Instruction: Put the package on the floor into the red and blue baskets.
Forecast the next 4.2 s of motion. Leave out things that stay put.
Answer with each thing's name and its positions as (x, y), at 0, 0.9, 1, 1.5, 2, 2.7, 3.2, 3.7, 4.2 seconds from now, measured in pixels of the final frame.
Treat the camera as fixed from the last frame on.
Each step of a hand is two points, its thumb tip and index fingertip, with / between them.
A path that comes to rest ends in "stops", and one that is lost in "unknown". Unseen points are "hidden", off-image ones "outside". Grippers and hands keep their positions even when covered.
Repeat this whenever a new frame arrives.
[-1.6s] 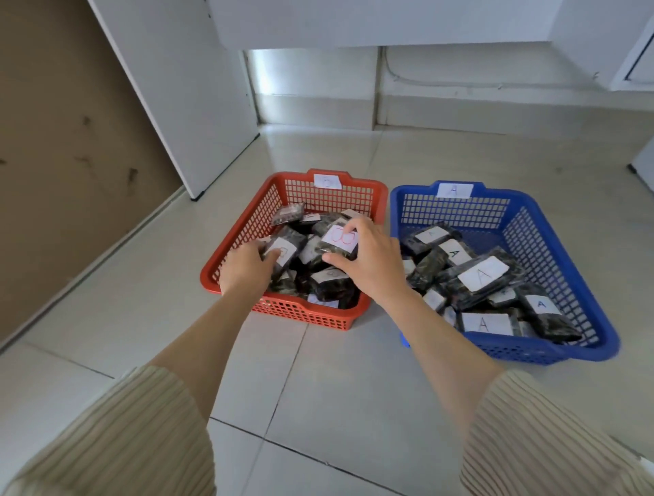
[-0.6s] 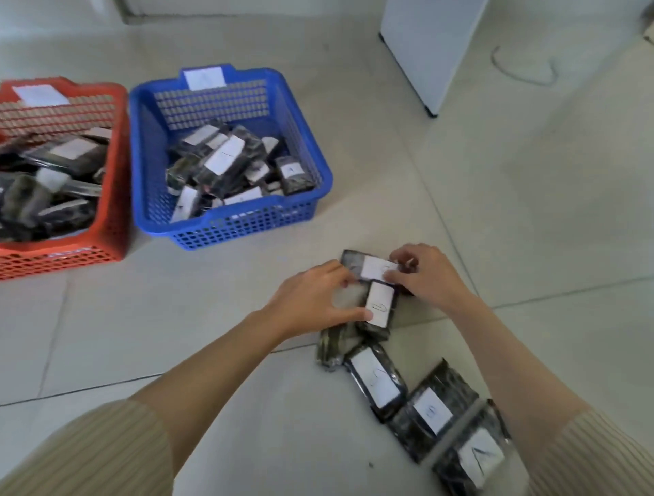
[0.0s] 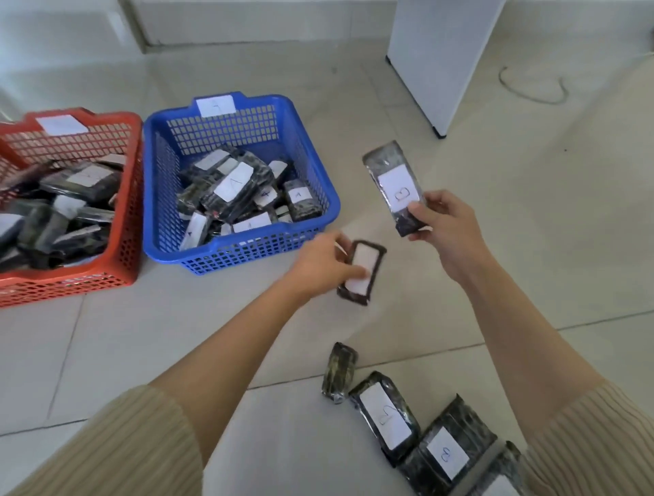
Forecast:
grayish package with red B label: (395, 188) (96, 191) stops
compact dark package labeled B: (362, 272) (20, 183) (22, 187) (32, 209) stops
small dark package labeled A: (339, 371) (339, 371) (339, 371) (339, 371) (332, 342) (205, 279) outside (76, 161) (194, 167)
black package with large B label: (385, 414) hidden hidden hidden (381, 413) (300, 320) (68, 198) (74, 220) (74, 220)
left hand: (369, 275)/(353, 255) outside (9, 173)/outside (224, 262)/(221, 242) (347, 361)/(333, 325) (182, 287)/(178, 283) outside outside (172, 163)/(157, 151)
right hand: (410, 204)/(416, 202) (87, 200)/(103, 183) (99, 204)/(120, 182) (263, 264)/(281, 229) (386, 374)/(390, 352) (278, 338)/(314, 298) (57, 217)/(76, 179) (113, 204)/(142, 183) (224, 225)/(250, 216)

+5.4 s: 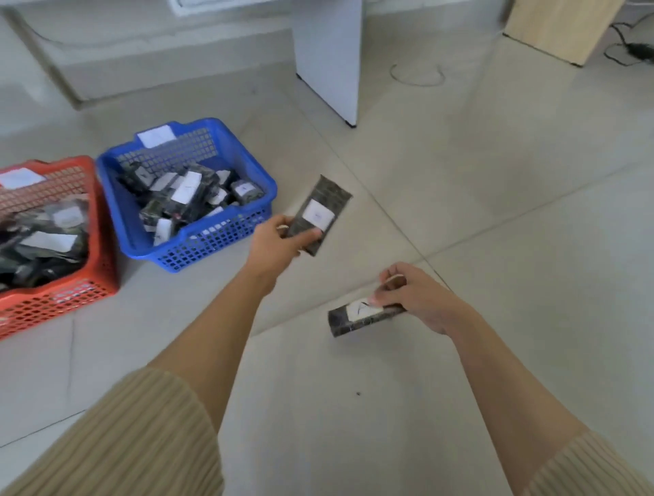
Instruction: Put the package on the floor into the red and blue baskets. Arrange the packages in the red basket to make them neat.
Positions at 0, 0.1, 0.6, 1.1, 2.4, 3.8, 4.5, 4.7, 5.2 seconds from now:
flat dark package with small B label: (320, 214) (242, 177) outside (24, 200) hidden outside outside outside outside
long dark package labeled A: (365, 311) (310, 275) (44, 198) (125, 153) (136, 188) stops
black package with bold blue B label: hidden hidden hidden hidden (39, 235) (68, 235) (74, 202) (96, 196) (96, 196)
left hand: (320, 235)/(306, 229) (248, 195)/(235, 196) outside (45, 196)/(21, 181) outside outside outside outside outside
right hand: (369, 305)/(379, 284) (316, 267)/(324, 246) (66, 183)/(65, 167) (136, 152)/(140, 146) outside (28, 229)/(13, 213) outside/(22, 167) outside outside/(5, 223)

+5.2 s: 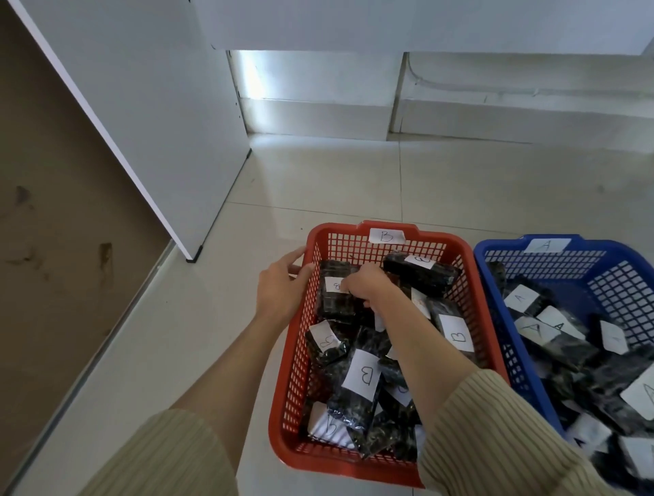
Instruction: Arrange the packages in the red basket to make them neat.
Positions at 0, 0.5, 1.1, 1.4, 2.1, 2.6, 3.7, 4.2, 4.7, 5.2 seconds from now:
black package with bold blue B label: (420, 271) (420, 271) (420, 271) (404, 261) (347, 236) (345, 239) (322, 227) (340, 238) (364, 253) (400, 276)
dark package with thin red B label: (417, 301) (417, 301) (417, 301) (417, 301) (417, 301) (417, 301) (417, 301) (400, 291) (452, 304) (463, 303)
small dark olive package with white label: hidden hidden hidden hidden (407, 269) (405, 268) (326, 319) stops
left hand: (312, 258)/(303, 240) (306, 257)/(298, 241) (306, 255)/(296, 240) (307, 254)/(297, 240) (332, 228)/(324, 233) (329, 234)/(321, 238) (307, 234)/(298, 238) (327, 245)/(318, 245) (352, 253)/(339, 245) (396, 269)/(377, 267)
right hand: (345, 283)/(350, 277) (330, 279)/(351, 259) (325, 266)/(357, 254) (407, 268)/(422, 252) (396, 275)/(414, 281) (418, 270)/(415, 252) (360, 273)/(365, 265) (394, 287)/(395, 266) (444, 276)/(441, 272) (467, 284)/(467, 278)

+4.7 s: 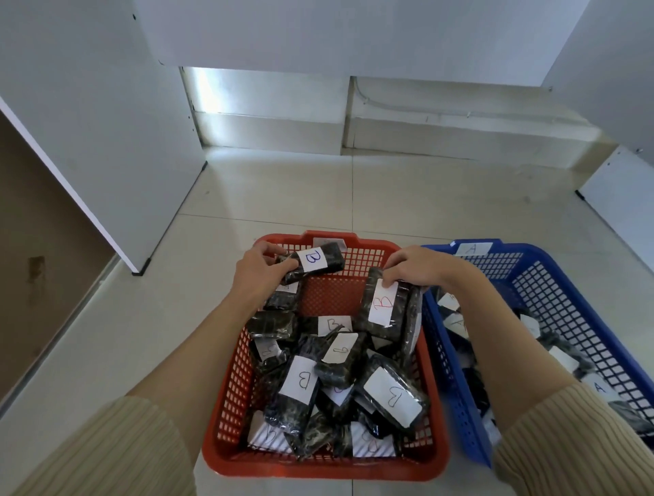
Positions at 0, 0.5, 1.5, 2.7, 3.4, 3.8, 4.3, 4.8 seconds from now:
grayish package with red B label: (412, 319) (412, 319) (412, 319) (382, 330) (291, 273) (290, 288) stops
black package with bold blue B label: (313, 261) (351, 280) (286, 250) (434, 241) (391, 248) (371, 265) (370, 270) (369, 260)
dark package with thin red B label: (384, 304) (396, 303) (340, 287) (352, 288) stops
small dark olive package with white label: (272, 324) (272, 324) (272, 324) (272, 324) (272, 324) (272, 324) (267, 337) (267, 336)
left hand: (297, 260)/(285, 252) (341, 275)/(325, 273) (272, 252)/(252, 253) (396, 318)/(361, 313) (288, 259)/(283, 248) (281, 267)/(280, 258) (293, 333)/(268, 304) (277, 336)/(277, 316)
right hand: (380, 279)/(379, 275) (401, 285)/(403, 280) (339, 286)/(336, 267) (430, 231)/(429, 232) (387, 239)/(387, 238) (365, 254)/(366, 251) (363, 256)/(365, 256) (365, 248)/(365, 249)

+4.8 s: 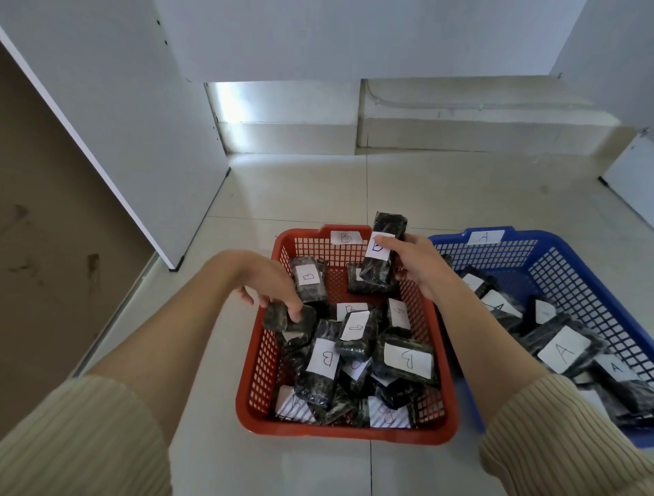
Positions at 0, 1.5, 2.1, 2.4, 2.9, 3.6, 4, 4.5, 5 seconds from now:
black package with bold blue B label: (381, 248) (379, 257) (364, 272) (360, 273) (367, 275) (387, 309) (386, 296) stops
small dark package labeled B: (292, 332) (292, 332) (294, 331) (291, 332) (291, 321) (317, 267) (334, 260) (365, 275) (352, 265)
small dark olive package with white label: (289, 318) (338, 277) stops
left hand: (298, 317)/(298, 301) (312, 305)/(315, 273) (290, 330)/(315, 315) (282, 348)/(315, 314) (290, 337)/(306, 309) (322, 276)/(304, 264) (347, 271)/(329, 246) (308, 317)/(328, 283) (314, 302)/(321, 269)
right hand: (377, 237)/(378, 238) (375, 251)/(378, 248) (361, 263)/(363, 258) (358, 263)/(359, 260) (367, 264)/(366, 261) (381, 310)/(387, 288) (339, 250)/(343, 246) (372, 257)/(370, 263) (364, 253)/(361, 252)

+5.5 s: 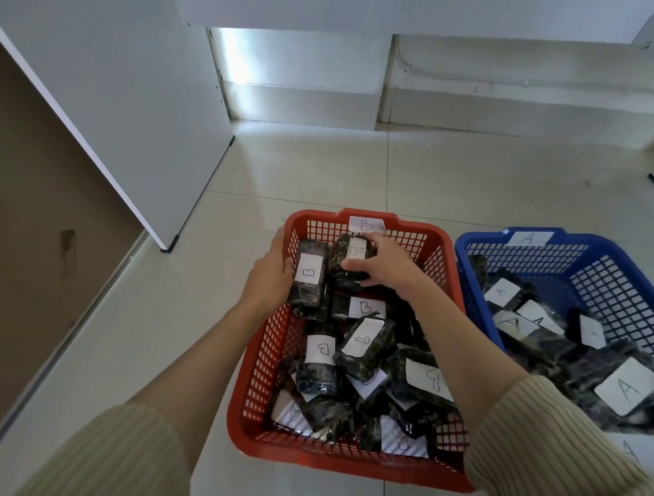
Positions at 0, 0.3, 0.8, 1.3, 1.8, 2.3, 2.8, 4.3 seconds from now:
compact dark package labeled B: (365, 345) (365, 345) (365, 345) (365, 345) (365, 345) (365, 345) (365, 345) (376, 334)
black package with bold blue B label: (435, 324) (435, 324) (435, 324) (446, 329) (427, 315) (427, 315) (427, 315) (291, 249)
black rectangular package labeled B: (365, 308) (365, 308) (365, 308) (371, 313) (360, 278) (315, 265) (308, 273) hidden
left hand: (292, 251)/(285, 220) (290, 257)/(285, 223) (295, 254)/(284, 227) (351, 315)/(365, 288) (347, 275)/(349, 264) (288, 263)/(281, 255) (286, 263)/(288, 259) (261, 225)/(263, 230)
right hand: (341, 264)/(357, 233) (342, 257)/(366, 234) (390, 281)/(403, 265) (404, 307)/(405, 268) (386, 278)/(384, 257) (325, 226)/(324, 217) (306, 298)/(311, 258) (366, 310)/(373, 299)

